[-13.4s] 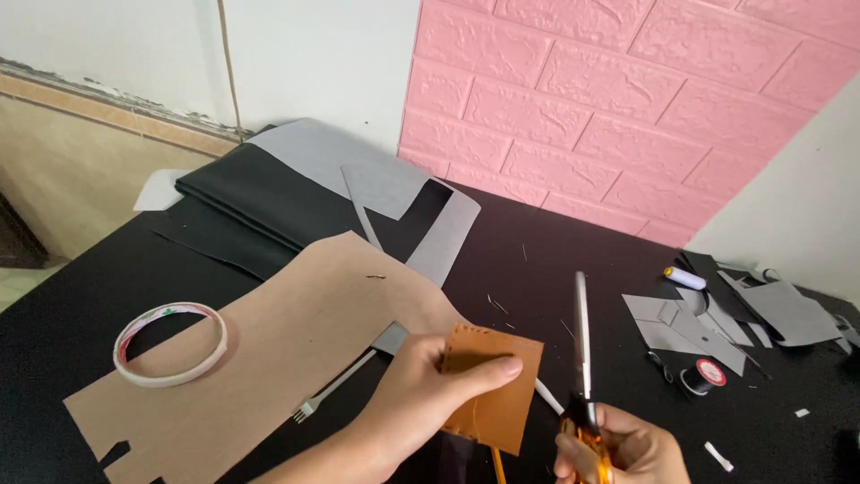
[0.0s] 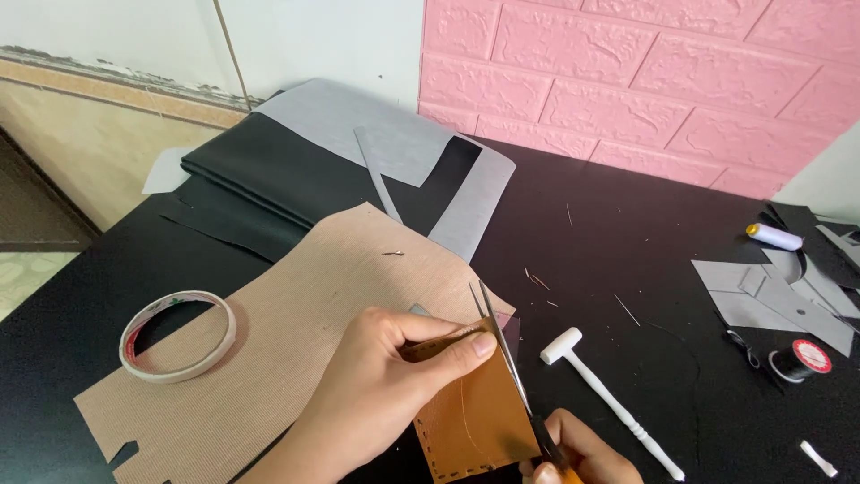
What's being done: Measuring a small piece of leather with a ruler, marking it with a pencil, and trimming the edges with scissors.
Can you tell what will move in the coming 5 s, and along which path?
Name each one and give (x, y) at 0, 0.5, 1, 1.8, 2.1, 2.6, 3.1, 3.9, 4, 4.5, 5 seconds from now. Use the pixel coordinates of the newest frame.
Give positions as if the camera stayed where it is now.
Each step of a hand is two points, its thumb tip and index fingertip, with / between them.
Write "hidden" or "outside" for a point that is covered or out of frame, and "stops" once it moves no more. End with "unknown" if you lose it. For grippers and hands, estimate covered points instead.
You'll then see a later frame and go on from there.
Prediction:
small brown stitched leather card holder: (470, 406) (469, 408) (470, 411) (497, 447) (484, 423) (489, 438) (482, 399) (474, 373) (476, 376) (532, 423) (521, 413)
scissors with amber handles: (529, 414) (529, 414) (529, 416) (555, 386) (580, 373) (601, 381) (602, 379) (624, 358) (622, 359) (696, 372) (701, 365)
left hand: (495, 343)/(505, 337) (492, 345)/(503, 335) (492, 347)/(502, 333) (531, 397)/(538, 372) (515, 378)/(518, 393) (531, 404)/(528, 371) (508, 383)/(516, 327) (485, 345)/(477, 362) (489, 350)/(468, 377) (520, 410)/(523, 394) (503, 401)/(504, 406)
right hand: (531, 447)/(548, 475) (524, 452)/(547, 474) (527, 456)/(545, 477) (558, 445)/(552, 445) (536, 433)/(545, 417) (538, 439)/(550, 427) (530, 432)/(542, 420) (570, 384)/(553, 400) (564, 395)/(549, 400) (594, 386)/(609, 385) (605, 378)/(617, 383)

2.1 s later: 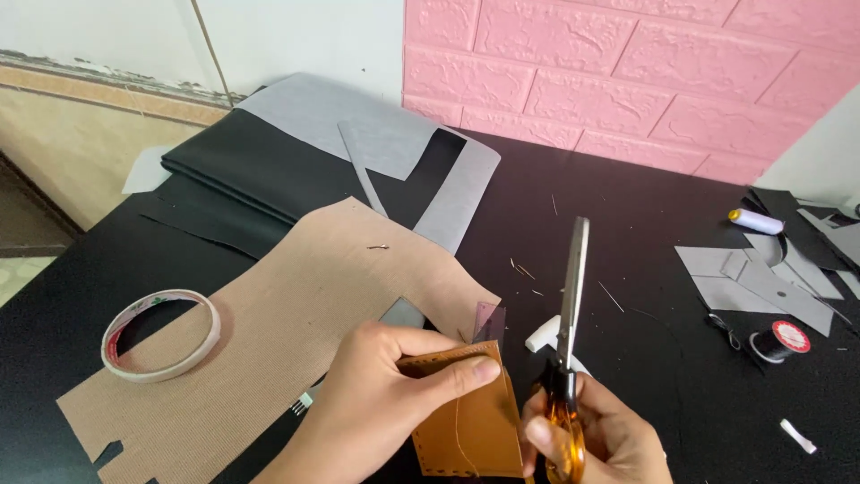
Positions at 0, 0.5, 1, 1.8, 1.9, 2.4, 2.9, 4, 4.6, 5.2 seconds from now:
small brown stitched leather card holder: (465, 411) (470, 425) (466, 388) (456, 363) (458, 366) (516, 410) (505, 401) (505, 395) (511, 393) (511, 386)
scissors with amber handles: (564, 360) (585, 368) (585, 366) (607, 344) (605, 345) (676, 355) (682, 348) (650, 351) (653, 349) (661, 346)
left hand: (495, 366)/(499, 381) (509, 390)/(509, 359) (487, 371)/(496, 316) (467, 334)/(459, 352) (470, 340)/(450, 367) (502, 398)/(507, 382) (486, 390)/(488, 395) (483, 377)/(492, 369) (445, 332)/(487, 359) (480, 390)/(491, 382)
right hand: (521, 421)/(530, 405) (524, 427)/(536, 415) (515, 420)/(528, 407) (554, 371)/(538, 388) (548, 383)/(534, 388) (577, 373)/(592, 371) (587, 364)/(599, 369) (561, 385)/(574, 376) (567, 381)/(577, 376) (571, 373)/(583, 371)

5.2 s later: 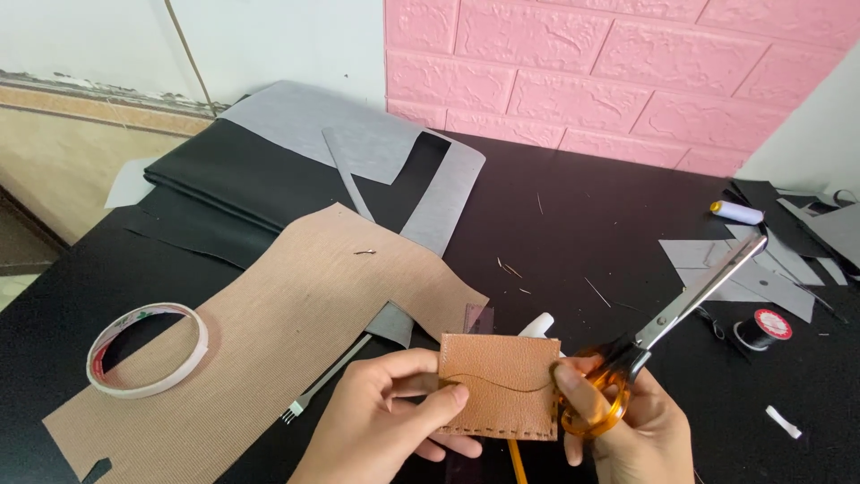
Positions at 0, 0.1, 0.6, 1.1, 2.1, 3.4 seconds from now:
small brown stitched leather card holder: (499, 387) (495, 381) (490, 373) (491, 377) (391, 420) (391, 445)
scissors with amber handles: (644, 340) (647, 334) (639, 334) (631, 344) (695, 347) (696, 387)
left hand: (466, 393)/(478, 384) (461, 388)/(474, 369) (456, 376)/(470, 357) (460, 380)/(469, 369) (382, 387)/(398, 357) (377, 429)/(399, 417)
right hand: (558, 371)/(570, 369) (568, 368)/(577, 364) (562, 372)/(569, 365) (549, 380)/(559, 373) (711, 388)/(720, 378) (485, 349)/(495, 373)

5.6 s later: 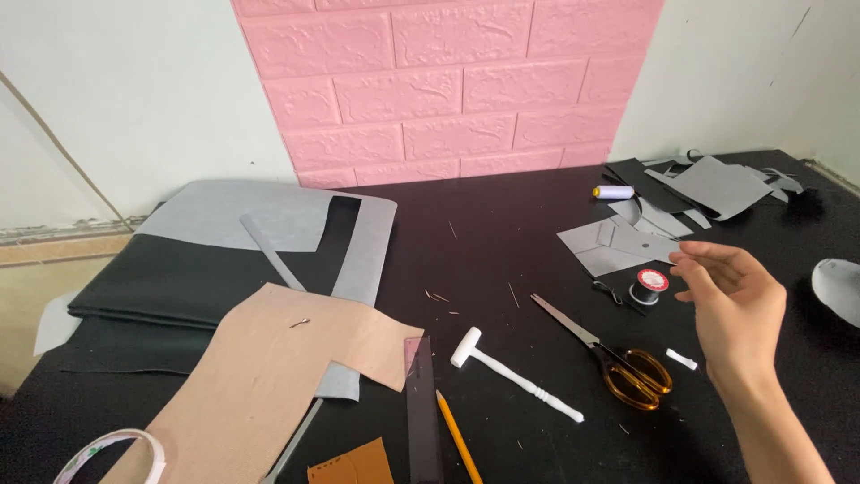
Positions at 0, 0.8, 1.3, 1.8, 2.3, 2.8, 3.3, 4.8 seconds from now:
small brown stitched leather card holder: (351, 471) (351, 471) outside (359, 480) (350, 483) (346, 483) (339, 482) (370, 472)
right hand: (686, 258)/(681, 250) (505, 374)/(490, 364) (444, 460)/(434, 425) (454, 438)/(439, 415) (455, 437)/(438, 416) (455, 434)/(438, 416) (488, 381)/(482, 370) (460, 459)/(443, 456)

